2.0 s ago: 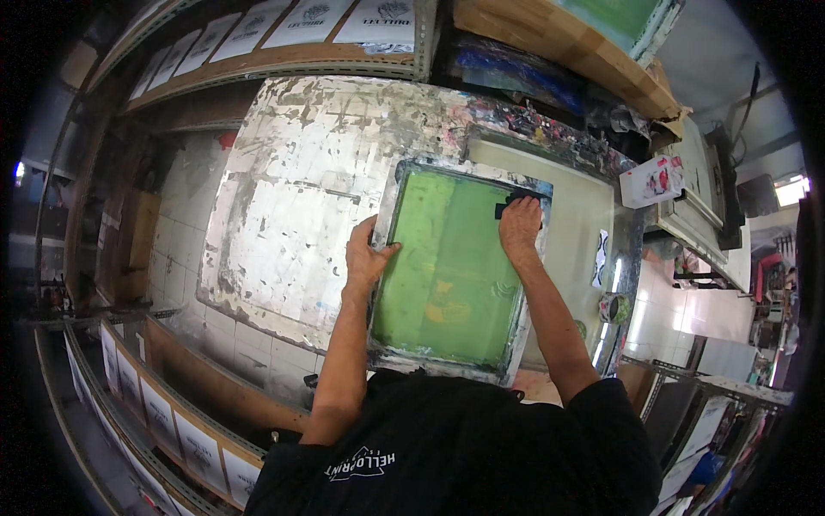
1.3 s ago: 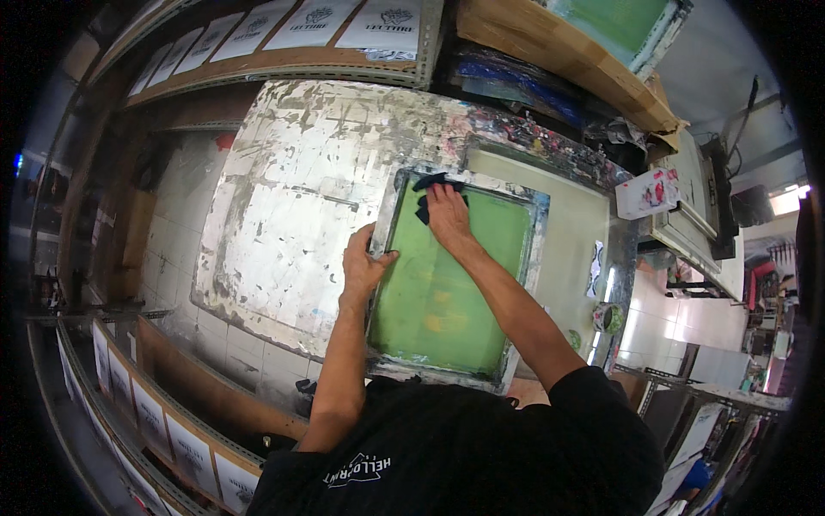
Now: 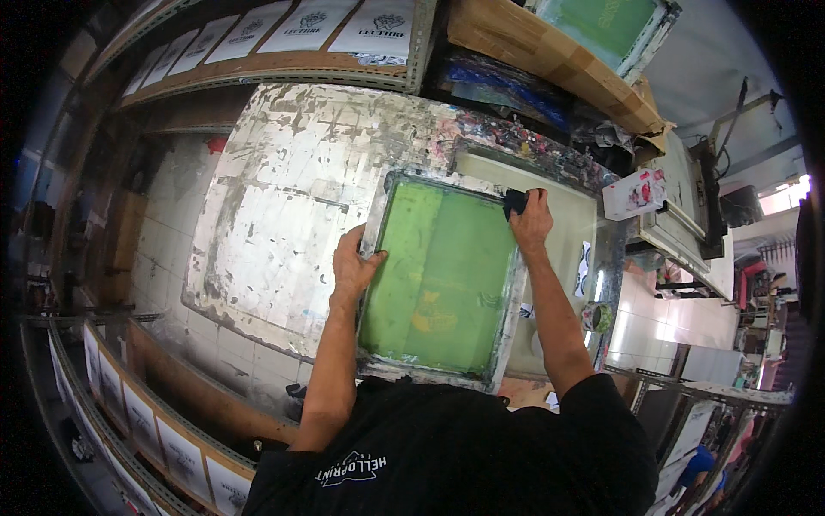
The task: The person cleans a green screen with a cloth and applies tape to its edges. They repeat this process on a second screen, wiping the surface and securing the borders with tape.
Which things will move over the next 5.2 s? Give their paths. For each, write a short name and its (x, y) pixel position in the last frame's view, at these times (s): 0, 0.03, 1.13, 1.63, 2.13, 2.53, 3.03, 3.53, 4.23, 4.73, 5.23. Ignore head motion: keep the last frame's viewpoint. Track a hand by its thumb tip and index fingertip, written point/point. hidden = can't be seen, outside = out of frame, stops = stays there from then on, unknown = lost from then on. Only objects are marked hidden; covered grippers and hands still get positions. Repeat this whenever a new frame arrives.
dark cloth: (516, 203) (517, 202) (417, 199) (400, 182) (401, 186) (486, 211) (489, 306) (596, 347) (587, 355) stops
clear tape roll: (539, 344) (539, 344) (539, 344) (539, 344) (539, 344) (539, 344) (539, 344) (539, 344) (523, 333) (451, 336) (449, 336)
left hand: (383, 254)/(365, 227) (383, 254)/(365, 227) (383, 256)/(367, 229) (384, 257)/(366, 229) (384, 255)/(366, 227) (380, 254)/(365, 229) (380, 248)/(363, 219) (366, 279)/(355, 233) (399, 306)/(387, 265) (434, 313)/(435, 298) (406, 302)/(396, 291)
right hand: (515, 213)/(528, 194) (516, 212)/(529, 194) (424, 213)/(433, 197) (398, 189)/(403, 189) (400, 202)/(402, 193) (481, 223)/(484, 215) (506, 307)/(504, 302) (590, 357)/(605, 345) (511, 351)/(519, 333) (452, 354)/(459, 334) (449, 359)/(461, 329)

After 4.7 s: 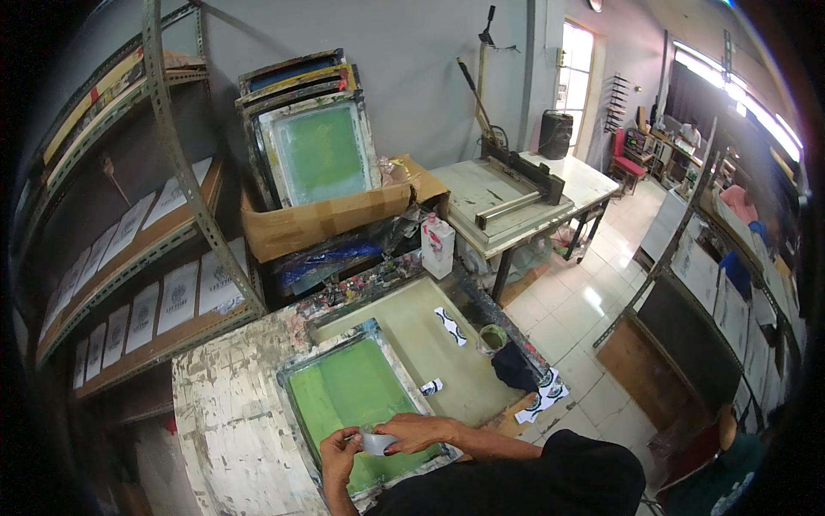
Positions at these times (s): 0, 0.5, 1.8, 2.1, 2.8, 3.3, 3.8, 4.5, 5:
clear tape roll: (378, 442) (372, 443) (435, 395) (422, 390) (434, 445) (461, 374) (487, 390) stops
clear tape strip: hidden hidden (359, 441) (334, 436) outside outside outside (317, 392) (324, 358)
left hand: (360, 438)/(357, 429) (341, 445)/(327, 442) (305, 462)/(285, 461) (256, 469)/(235, 466) unknown
right hand: (388, 453)/(384, 438) (393, 458)/(382, 434) (431, 403)/(427, 390) (416, 397)/(415, 387) (461, 496)/(464, 498) (454, 383)/(456, 374) (443, 402)/(450, 365) (382, 360)/(385, 347) (370, 344)/(373, 321)

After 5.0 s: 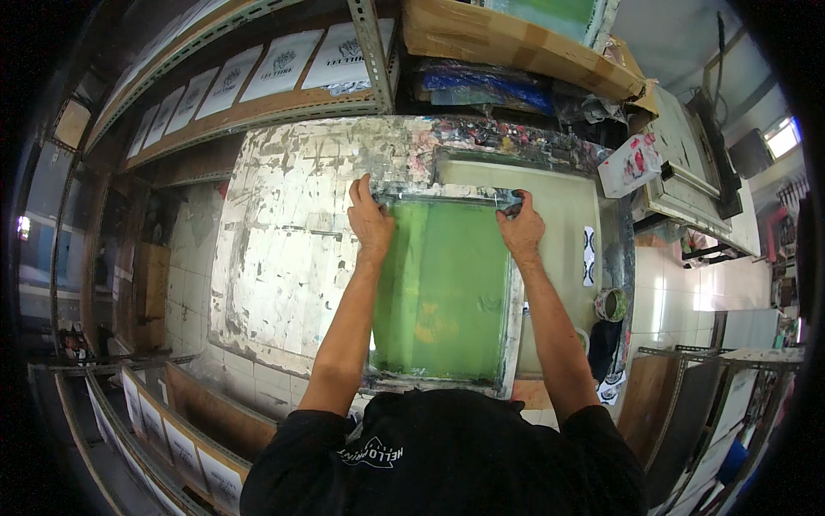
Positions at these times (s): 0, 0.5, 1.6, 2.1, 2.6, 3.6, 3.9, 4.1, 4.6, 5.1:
dark cloth: (605, 348) (605, 348) (604, 339) (514, 240) (412, 194) (485, 253) (395, 214) (398, 206) (501, 209) (429, 206)
left hand: (381, 210)/(368, 177) (391, 208)/(378, 174) (372, 233)/(350, 219) (386, 238)/(361, 229) stops
right hand: (499, 214)/(518, 192) (495, 212)/(516, 192) (599, 351)/(606, 336) (525, 247)/(522, 236) (401, 208)/(402, 205) (492, 250)/(487, 232) (415, 216)/(403, 201) (413, 202)/(406, 192) (518, 212)/(518, 201) (437, 206)/(431, 195)

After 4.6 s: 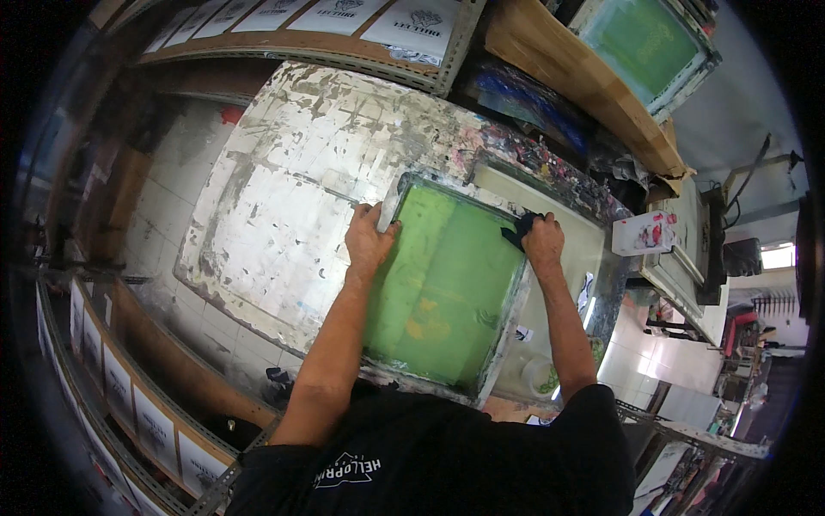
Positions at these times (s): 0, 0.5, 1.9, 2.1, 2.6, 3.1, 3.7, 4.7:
green mesh printing screen: (441, 284) (441, 284) (441, 284) (441, 284) (441, 284) (440, 288) (448, 249) (448, 251)
dark cloth: (520, 230) (450, 202) (420, 204) (454, 226) (487, 343) (567, 424) stops
clear tape roll: (540, 377) (540, 377) (540, 377) (540, 377) (540, 377) (540, 377) (544, 369) (448, 346)
left hand: (397, 226)/(382, 206) (400, 225)/(383, 205) (400, 221)/(383, 205) (398, 220)/(379, 206) (397, 218)/(373, 197) (378, 382)/(385, 359) (394, 344)/(394, 320) (418, 319)/(414, 315)
right hand: (532, 237)/(535, 226) (460, 205)/(458, 192) (411, 211)/(417, 198) (448, 223)/(452, 211) (488, 307)/(490, 303) (570, 387)/(588, 373) (529, 383)/(538, 371) (451, 372)/(463, 340)

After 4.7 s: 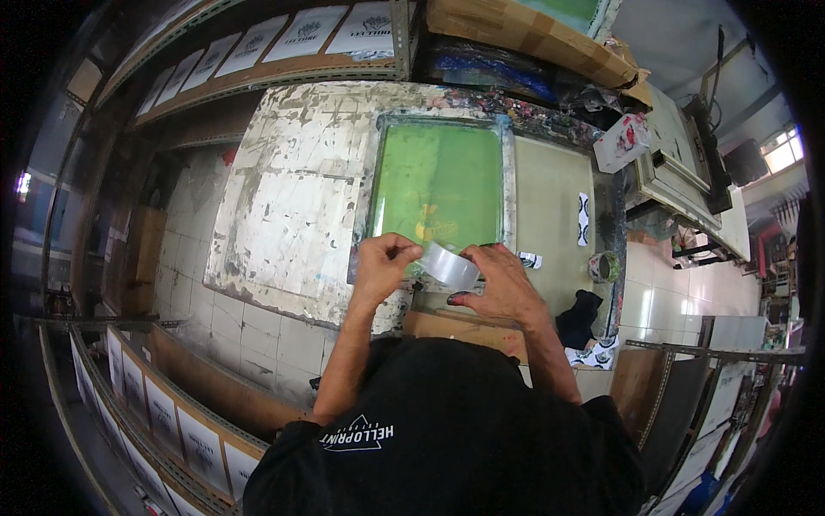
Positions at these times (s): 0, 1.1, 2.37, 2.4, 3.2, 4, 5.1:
clear tape roll: (450, 267) (530, 289) (600, 270) (597, 272) (573, 290) stops
clear tape strip: hidden (426, 289) (329, 482) (329, 482) (344, 445) (432, 281) (435, 280)
left hand: (419, 252)/(416, 251) (334, 274)/(330, 279) (102, 369)/(108, 353) (103, 372)/(109, 353) (145, 291)/(154, 282) (368, 267)/(358, 271) (370, 267)/(369, 257)
right hand: (459, 292)/(463, 259) (519, 289)/(522, 280) (582, 271)/(594, 265) (579, 274)/(591, 265) (541, 420)/(565, 394) (496, 274)/(504, 279) (496, 275)/(509, 253)

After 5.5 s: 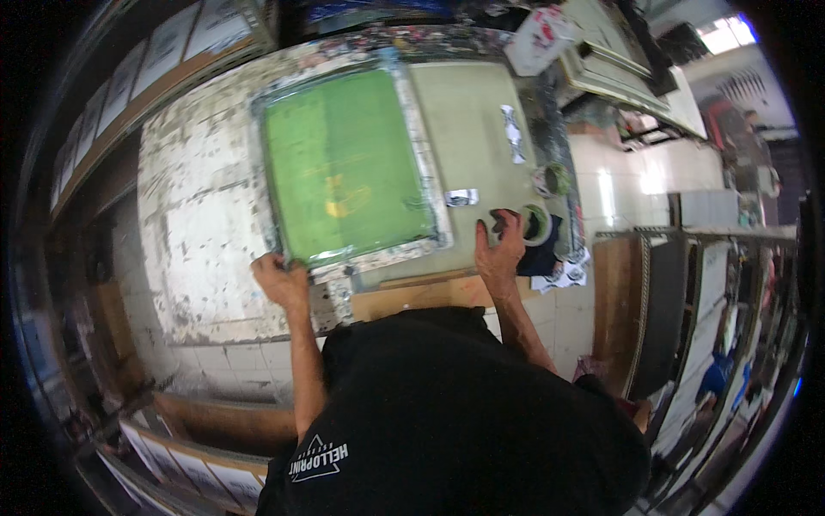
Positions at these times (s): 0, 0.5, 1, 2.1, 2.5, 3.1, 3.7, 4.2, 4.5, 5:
dark cloth: (539, 255) (525, 251) (523, 264) (306, 249) (336, 243) (307, 261) (311, 250) (410, 219) (392, 205) (383, 234)
left hand: (291, 264)/(282, 262) (313, 261)/(283, 251) (333, 285)/(304, 261) (334, 279)/(300, 268) (336, 283)/(303, 258) (335, 282)/(298, 257) (333, 282)/(310, 264) stops
right hand: (483, 228)/(501, 211) (527, 241)/(545, 221) (519, 243)/(522, 230) (317, 253)/(310, 238) (347, 246)/(339, 232) (331, 256)/(327, 256) (325, 249)/(317, 239) (430, 204)/(422, 192) (415, 194)/(405, 184) (402, 228)/(388, 218)

